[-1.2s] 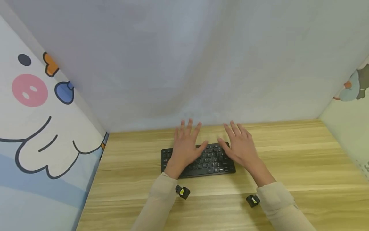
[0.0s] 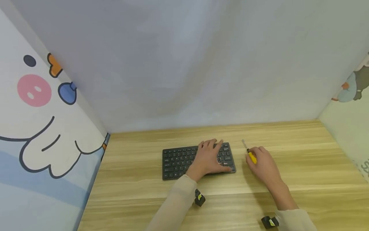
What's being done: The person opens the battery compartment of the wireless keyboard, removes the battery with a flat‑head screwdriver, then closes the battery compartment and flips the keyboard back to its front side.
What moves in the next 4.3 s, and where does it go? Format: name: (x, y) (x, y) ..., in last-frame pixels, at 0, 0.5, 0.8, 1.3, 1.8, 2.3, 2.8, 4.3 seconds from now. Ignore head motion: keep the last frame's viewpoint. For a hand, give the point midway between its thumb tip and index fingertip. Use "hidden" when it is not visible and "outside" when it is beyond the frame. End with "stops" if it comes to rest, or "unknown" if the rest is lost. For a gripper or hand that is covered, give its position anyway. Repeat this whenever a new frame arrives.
black wireless keyboard: (198, 161) (198, 161) (198, 161) (197, 159) (197, 156) (199, 150) (207, 149) (199, 147)
left hand: (222, 152) (223, 155) (224, 154) (223, 151) (222, 145) (221, 137) (222, 131) (198, 128)

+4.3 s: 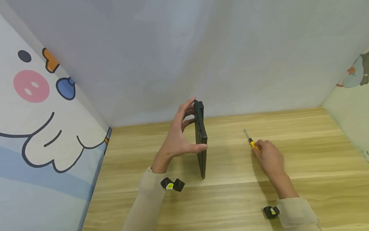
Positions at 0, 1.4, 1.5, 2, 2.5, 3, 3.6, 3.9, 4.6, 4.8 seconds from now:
black wireless keyboard: (201, 139) (204, 139) (204, 139) (205, 138) (204, 138) (201, 139) (197, 141) (196, 142) (193, 144) (193, 144)
left hand: (199, 120) (198, 122) (199, 122) (199, 122) (198, 121) (190, 121) (174, 125) (170, 128) (161, 137) (160, 139)
right hand: (248, 145) (217, 149) (214, 151) (209, 156) (206, 157) (208, 159) (214, 156) (217, 155) (221, 151) (221, 150)

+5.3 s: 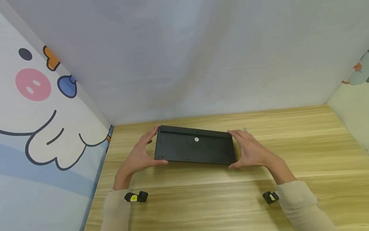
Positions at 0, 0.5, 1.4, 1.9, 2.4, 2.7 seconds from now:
left hand: (163, 142) (163, 146) (164, 151) (165, 151) (169, 145) (176, 143)
right hand: (223, 146) (221, 145) (219, 147) (219, 147) (219, 142) (217, 137)

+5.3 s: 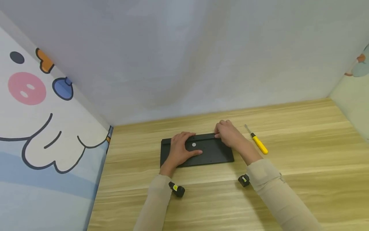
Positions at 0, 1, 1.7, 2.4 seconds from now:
small black battery cover: (214, 135) (214, 134) (214, 129) (213, 127)

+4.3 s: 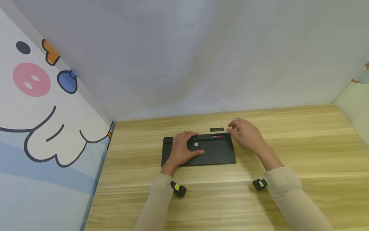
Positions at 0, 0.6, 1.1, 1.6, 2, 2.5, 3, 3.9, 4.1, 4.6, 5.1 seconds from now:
yellow-handled screwdriver: hidden hidden (259, 140) (260, 141) (260, 141) (257, 139) (251, 136) (239, 135) (237, 135) (234, 134) (229, 132)
right hand: (223, 128) (237, 133) (248, 137) (250, 139) (250, 140) (247, 137) (241, 135) (229, 134) (227, 134) (226, 136) (223, 135)

